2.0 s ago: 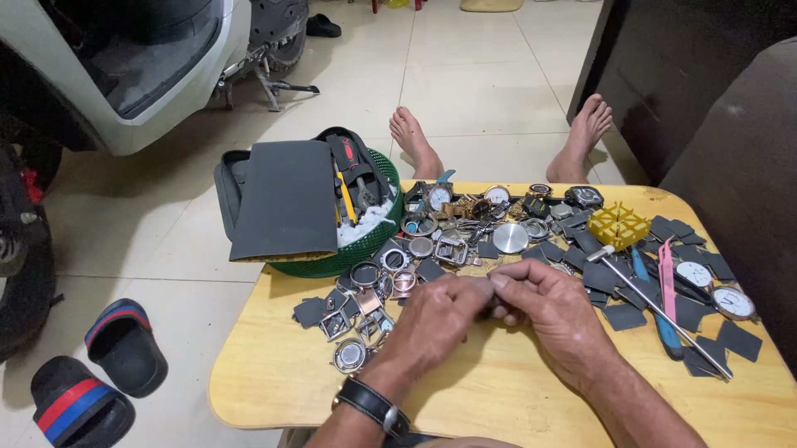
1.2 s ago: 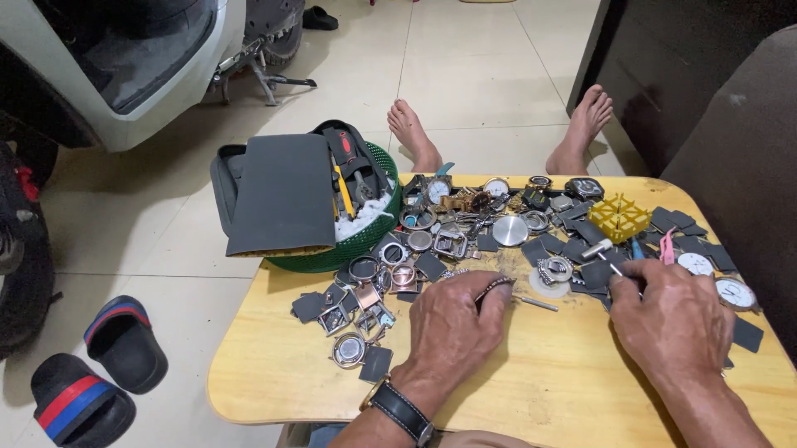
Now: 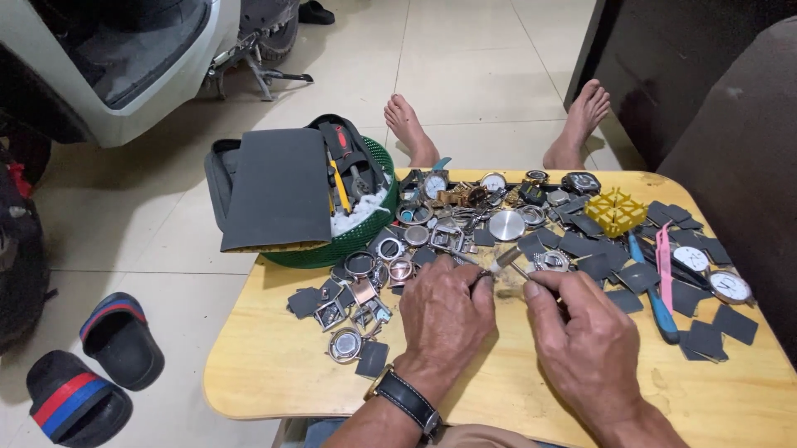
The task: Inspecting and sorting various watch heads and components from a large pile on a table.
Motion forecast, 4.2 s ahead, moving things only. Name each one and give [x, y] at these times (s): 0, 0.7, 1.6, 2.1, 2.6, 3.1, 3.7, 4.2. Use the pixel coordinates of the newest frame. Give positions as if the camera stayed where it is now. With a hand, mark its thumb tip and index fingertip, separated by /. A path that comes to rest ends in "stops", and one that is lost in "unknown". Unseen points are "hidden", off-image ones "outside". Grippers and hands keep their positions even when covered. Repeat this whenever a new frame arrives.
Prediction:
small metal hammer: [523, 274] [524, 277] [517, 277] [518, 280] [537, 268] [619, 252] [681, 322] [681, 322]
silver link watch band: [479, 277] [482, 280] [484, 280] [484, 284] [475, 276] [465, 269] stops
round silver watch case: [550, 261] [550, 261] [550, 261] [550, 261] [550, 261] [550, 261] [560, 270] [558, 283]
left hand: [484, 280]/[480, 281] [487, 281]/[484, 278] [489, 282]/[484, 277] [491, 282]/[489, 278] [476, 257]/[484, 249] [481, 265]/[471, 246] [426, 242]/[426, 218] [429, 255]/[434, 237]
right hand: [535, 292]/[535, 286] [539, 289]/[538, 285] [531, 294]/[528, 284] [533, 296]/[531, 287] [549, 287]/[552, 276] [626, 266]/[637, 259] [547, 274]/[569, 268] [561, 273]/[569, 274]

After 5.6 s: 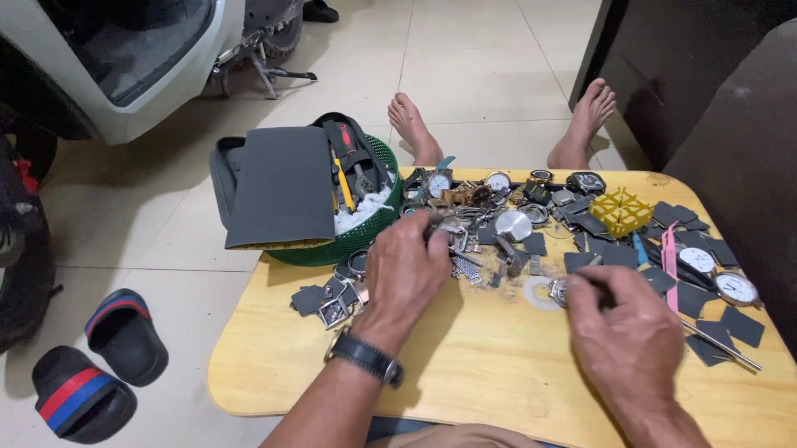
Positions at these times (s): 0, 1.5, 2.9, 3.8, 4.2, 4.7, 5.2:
silver link watch band: [466, 266] [475, 272] [474, 277] [467, 263] [467, 268] [477, 275] [474, 288]
rectangular silver watch: [508, 253] [508, 253] [500, 258] [556, 234] stops
left hand: [435, 234]/[439, 219] [463, 259]/[461, 257] [465, 262]/[459, 252] [447, 267]/[450, 262] [451, 278]/[455, 276] [466, 278]/[462, 282] [469, 274]/[477, 283]
right hand: [579, 285]/[587, 276] [504, 289]/[504, 270] [490, 274]/[512, 259] [486, 271]/[494, 278] [479, 275]/[485, 281] [485, 277]/[490, 271] [525, 275]/[524, 259]

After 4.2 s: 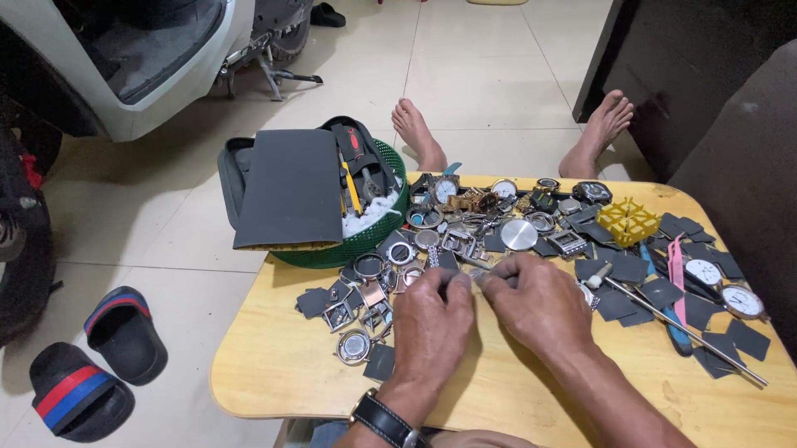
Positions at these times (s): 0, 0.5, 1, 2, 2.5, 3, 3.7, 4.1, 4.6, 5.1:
silver link watch band: [477, 276] [488, 284] [485, 296] [494, 287] [499, 283] [491, 280] [511, 304] [509, 298] [494, 289] [481, 280]
dark sandpaper square: hidden hidden hidden [609, 261] [507, 295] [523, 268] [514, 274] [517, 271] [505, 277] [511, 273]
left hand: [461, 286]/[465, 284] [477, 286]/[472, 290] [479, 282]/[487, 292] [479, 296]/[485, 287] [498, 295]/[498, 270] [490, 286]/[486, 263] [504, 303]/[507, 293] [497, 306]/[509, 292] [486, 298]/[495, 291] [473, 279]/[484, 282]
right hand: [488, 283]/[495, 290] [496, 286]/[500, 280] [536, 285]/[534, 269] [613, 269]/[627, 256] [508, 291]/[506, 265] [533, 260]/[548, 240] [517, 277]/[528, 252] [513, 274]/[526, 249] [503, 286]/[505, 262] [508, 280]/[517, 253]

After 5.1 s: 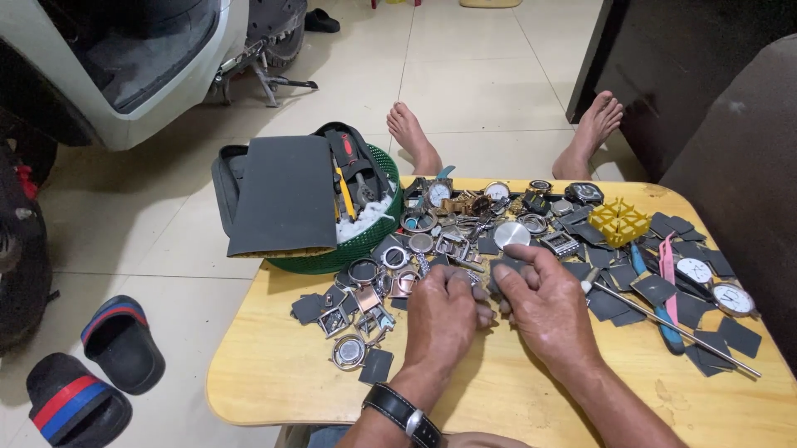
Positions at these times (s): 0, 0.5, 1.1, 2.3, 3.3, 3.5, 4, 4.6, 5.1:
silver link watch band: [473, 279] hidden hidden hidden [490, 283] [490, 283] [487, 283] [497, 289] [498, 289]
dark sandpaper square: [503, 271] [496, 275] [490, 282] [501, 266] [499, 282] [502, 269] [509, 274] [514, 266] [513, 263]
left hand: [466, 278]/[476, 281] [483, 282]/[487, 286] [481, 290]/[483, 281] [487, 291]/[482, 260] [491, 292]/[484, 261] [489, 292]/[481, 261] [480, 290]/[479, 265] [494, 296]/[504, 299] [492, 292]/[505, 298]
right hand: [500, 278]/[508, 251] [498, 289]/[494, 260] [488, 280]/[486, 266] [494, 268]/[501, 249] [502, 266]/[511, 251] [496, 277]/[509, 251] [500, 274]/[509, 247] [498, 270]/[502, 252] [501, 270]/[510, 243]

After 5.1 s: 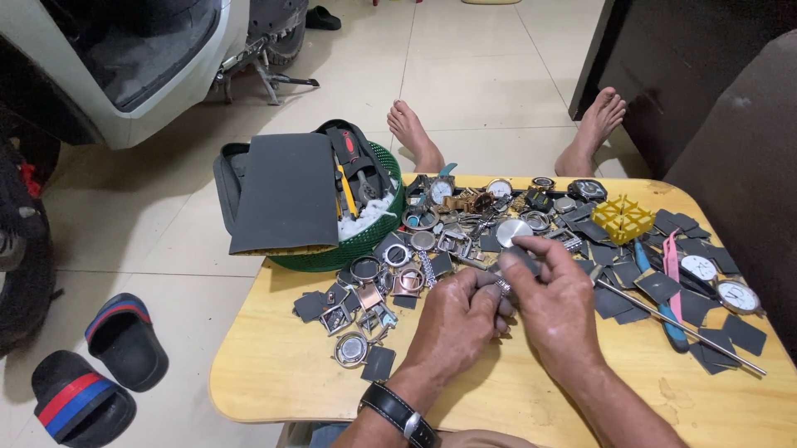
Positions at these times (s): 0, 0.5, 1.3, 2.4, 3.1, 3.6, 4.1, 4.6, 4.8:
silver link watch band: [502, 287] hidden hidden hidden hidden [505, 270] [495, 287] [490, 286] [502, 264]
dark sandpaper square: [517, 261] [507, 269] [505, 276] [496, 274] [500, 275] [499, 271] [495, 270] [497, 263] [492, 272]
left hand: [496, 291]/[508, 296] [474, 284]/[496, 273] [486, 276]/[492, 291] [478, 271]/[487, 281] [489, 295]/[492, 278] [490, 296]/[485, 265] [489, 294]/[485, 265] [485, 292]/[475, 259] [479, 290]/[468, 255]
right hand: [504, 268]/[513, 241] [517, 270]/[526, 246] [519, 274]/[519, 250] [517, 265]/[507, 271] [501, 281]/[503, 291] [503, 287]/[510, 251] [500, 270]/[500, 260] [499, 268]/[505, 245] [495, 272]/[496, 244]

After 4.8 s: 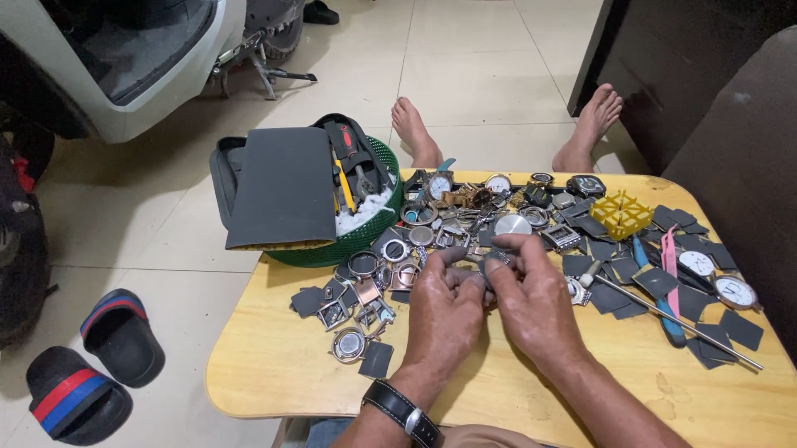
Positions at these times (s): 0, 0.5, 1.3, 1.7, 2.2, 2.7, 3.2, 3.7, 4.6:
silver link watch band: [501, 259] [496, 267] [489, 279] [505, 260] [501, 263] [487, 277] [498, 259] [492, 278] [495, 278]
dark sandpaper square: [491, 268] [495, 262] [501, 254] [496, 257] [496, 257] [497, 253] [489, 260] [499, 247] [502, 247]
right hand: [494, 267]/[495, 240] [480, 272]/[478, 257] [497, 267]/[507, 231] [492, 272]/[502, 240] [494, 269]/[505, 237] [491, 264]/[503, 241] [483, 269]/[496, 241] [493, 256]/[493, 250] [505, 250]/[512, 239]

